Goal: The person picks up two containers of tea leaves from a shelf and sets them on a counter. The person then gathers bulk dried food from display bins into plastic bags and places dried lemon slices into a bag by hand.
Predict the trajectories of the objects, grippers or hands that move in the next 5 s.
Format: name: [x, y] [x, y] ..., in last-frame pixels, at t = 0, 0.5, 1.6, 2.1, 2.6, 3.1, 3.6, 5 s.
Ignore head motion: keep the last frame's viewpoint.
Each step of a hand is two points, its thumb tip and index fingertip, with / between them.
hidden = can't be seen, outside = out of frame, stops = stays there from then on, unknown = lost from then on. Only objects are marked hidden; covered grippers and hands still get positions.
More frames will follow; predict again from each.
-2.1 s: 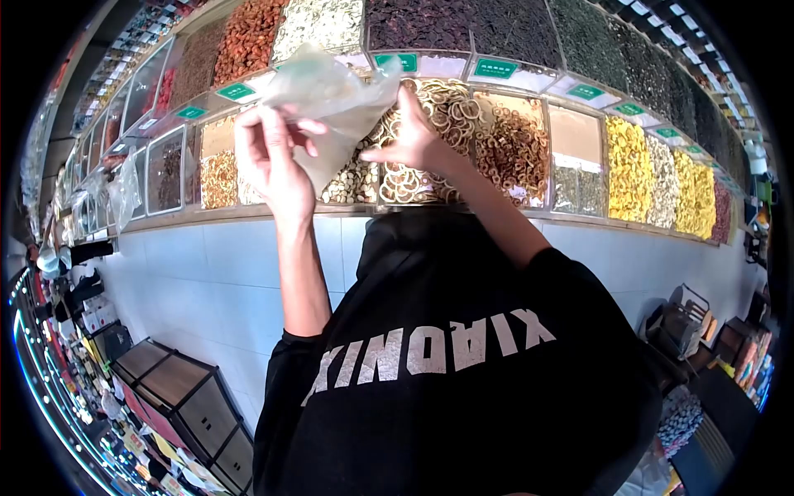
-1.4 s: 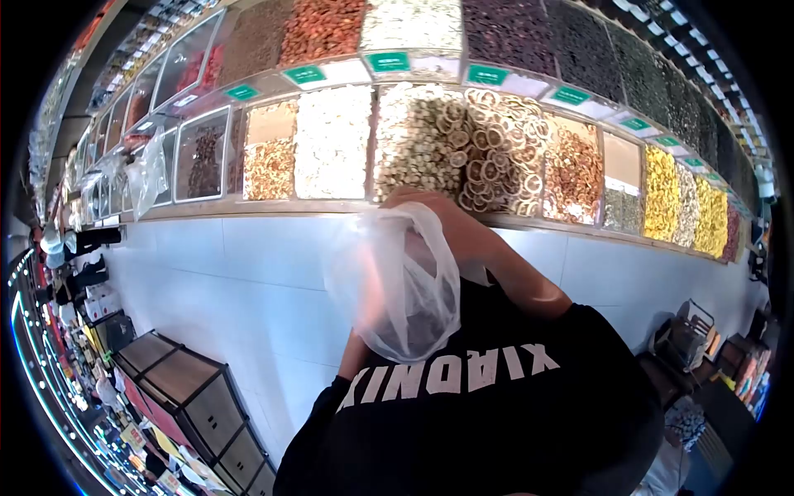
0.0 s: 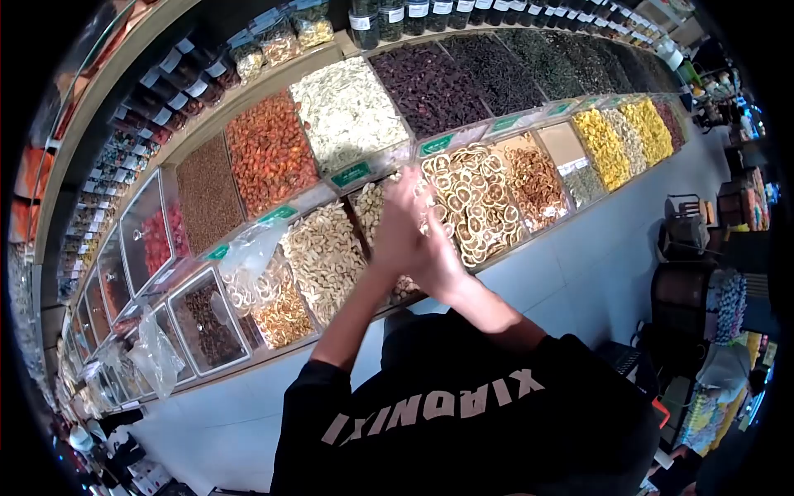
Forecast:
clear tea jar with 19.04 price label: [362, 15] [362, 15] outside outside outside outside outside [565, 309]
clear tea jar with 12.78 price label: hidden hidden hidden hidden hidden hidden outside [636, 264]
left hand: [424, 220]/[417, 170] [363, 4]/[326, 5] outside unknown
right hand: [445, 207]/[397, 211] [468, 37]/[458, 31] outside unknown

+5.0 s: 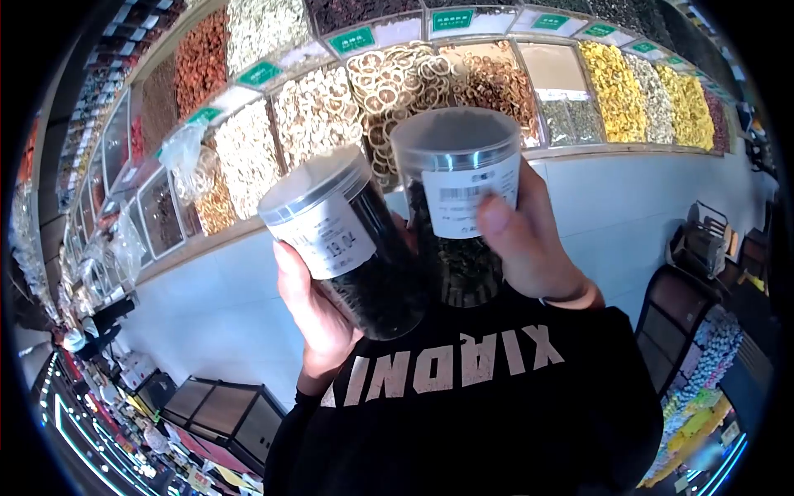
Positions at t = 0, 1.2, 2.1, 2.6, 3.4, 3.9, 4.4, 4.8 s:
clear tea jar with 19.04 price label: [347, 246] [645, 358] [705, 247] [720, 227] [662, 180] [676, 177] [734, 148] [735, 115]
clear tea jar with 12.78 price label: [459, 205] [684, 382] [719, 267] [715, 253] [720, 209] [722, 230] [739, 155] [742, 119]
left hand: [251, 247]/[335, 183] [676, 394]/[679, 343] [727, 247]/[720, 243] [730, 238]/[732, 222] [676, 186]/[668, 165] [687, 184]/[683, 178] [741, 151]/[738, 143] [742, 123]/[743, 114]
right hand: [480, 199]/[436, 139] [685, 402]/[695, 360] [725, 262]/[722, 258] [719, 246]/[715, 253] [722, 203]/[721, 208] [721, 223]/[723, 230] [740, 153]/[740, 152] [743, 123]/[744, 116]

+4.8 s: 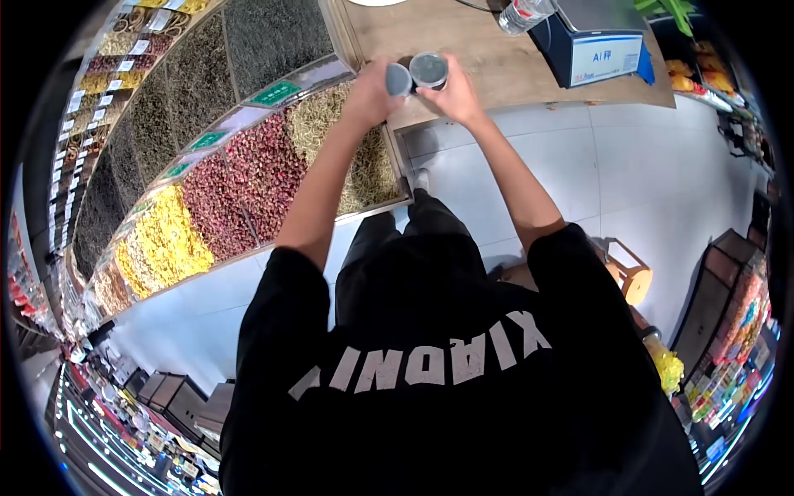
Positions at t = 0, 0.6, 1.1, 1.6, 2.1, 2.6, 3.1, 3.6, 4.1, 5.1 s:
left hand: [402, 95]/[393, 63] [392, 159]/[388, 151] [266, 314]/[283, 276] [287, 316]/[282, 311] [271, 347]/[278, 343] [241, 334]/[244, 329] [211, 343]/[217, 341] [201, 346]/[206, 344] [169, 348]/[173, 348] [152, 349]/[157, 345]
right hand: [416, 89]/[438, 55] [413, 152]/[435, 117] [307, 245]/[314, 249] [253, 323]/[264, 319] [308, 269]/[320, 270] [219, 269]/[226, 263] [192, 305]/[196, 299] [182, 302]/[186, 297] [145, 320]/[146, 316] [137, 333]/[137, 328]

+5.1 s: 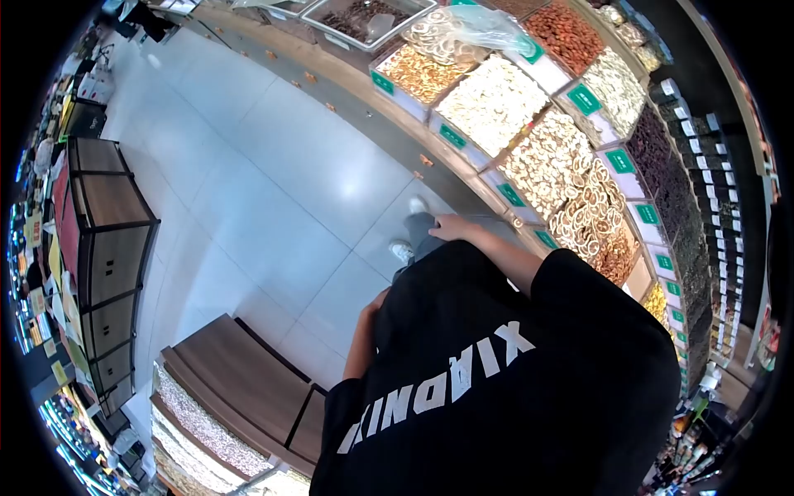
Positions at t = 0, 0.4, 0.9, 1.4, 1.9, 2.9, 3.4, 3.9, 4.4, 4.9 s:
clear plastic bag for dried lemon slices: [462, 33] [462, 33] [462, 33] [462, 33] [460, 13] [386, 135] [427, 287] [520, 279] [599, 246] [607, 224]
left hand: [404, 292]/[405, 290] [354, 244]/[356, 245] [326, 146]/[328, 145] [316, 75]/[318, 79] [333, 27]/[344, 29] [423, 105]/[418, 124] [490, 309]/[481, 334] [585, 285]/[569, 272] [626, 250]/[629, 244] [601, 226]/[603, 219]
right hand: [428, 233]/[436, 228] [384, 163]/[391, 165] [369, 148]/[375, 153] [391, 26]/[388, 36] outside [418, 123]/[468, 153] [428, 323]/[428, 304] [549, 312]/[540, 307] [628, 272]/[628, 265] [648, 242]/[643, 240]

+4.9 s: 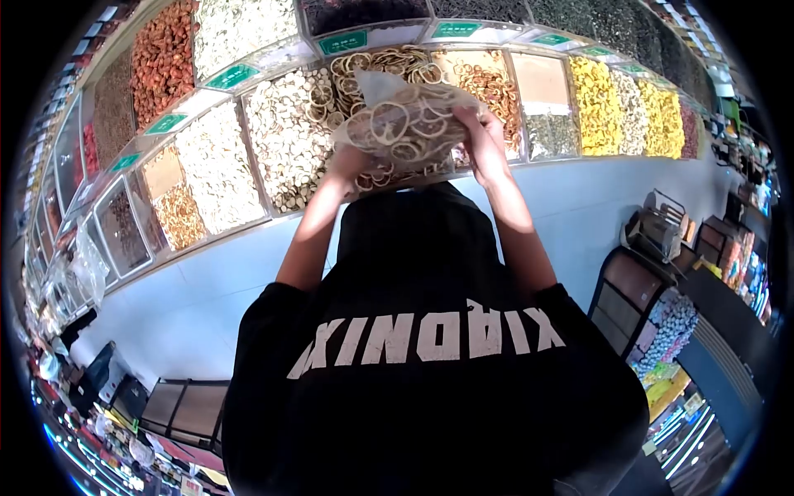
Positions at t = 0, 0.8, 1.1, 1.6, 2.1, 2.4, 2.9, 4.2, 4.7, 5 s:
clear plastic bag for dried lemon slices: [403, 124] [406, 127] [409, 116] [400, 108] [402, 101] [401, 93] [398, 79] [389, 59] [392, 55] [411, 53]
left hand: [390, 149]/[390, 130] [361, 146]/[354, 136] [356, 140]/[351, 131] [360, 137]/[342, 122] [360, 117]/[355, 117] [346, 107]/[339, 110] [337, 100]/[330, 104] [338, 77]/[341, 85] [321, 38]/[311, 32] [298, 6]/outside
right hand: [457, 106]/[450, 109] [476, 109]/[476, 113] [482, 97]/[482, 102] [467, 102]/[477, 63] [465, 83]/[479, 88] [477, 73]/[480, 76] [487, 64]/[486, 59] [471, 55]/[469, 51] [506, 21]/[500, 15] [564, 7]/outside

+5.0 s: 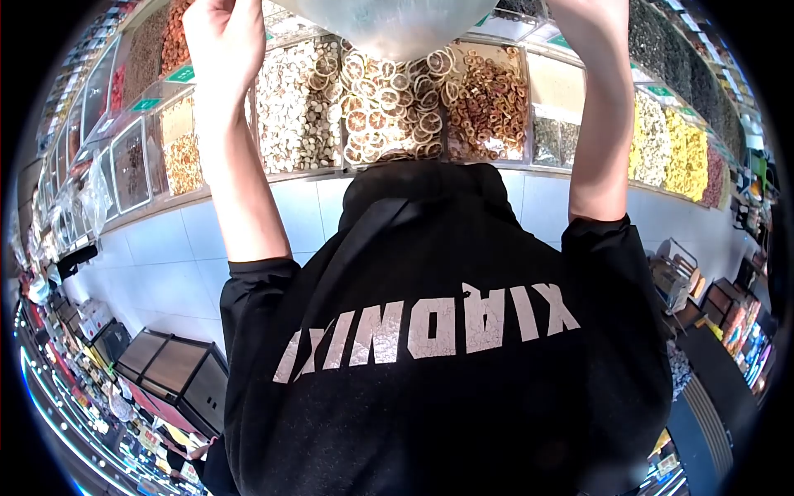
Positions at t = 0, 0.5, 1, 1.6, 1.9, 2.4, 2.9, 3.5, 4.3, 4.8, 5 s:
clear plastic bag for dried lemon slices: [397, 22] [485, 38] [563, 117] [558, 112] stops
left hand: outside outside [518, 129]/[525, 126] [457, 102]/[462, 91] [455, 109]/[458, 100] [451, 107]/[455, 96] [457, 109]/[456, 99] [409, 139]/[404, 127] [420, 108]/[393, 81] [422, 95]/[400, 66] [417, 101]/[392, 75]
right hand: outside [633, 13]/outside [611, 157]/[612, 148] [616, 152]/[619, 142] [537, 79]/[536, 67] [454, 64]/[452, 46] [484, 65]/[493, 71] [445, 59]/[447, 51] [430, 70]/[436, 61] [421, 93]/[419, 87] [416, 103]/[411, 89]

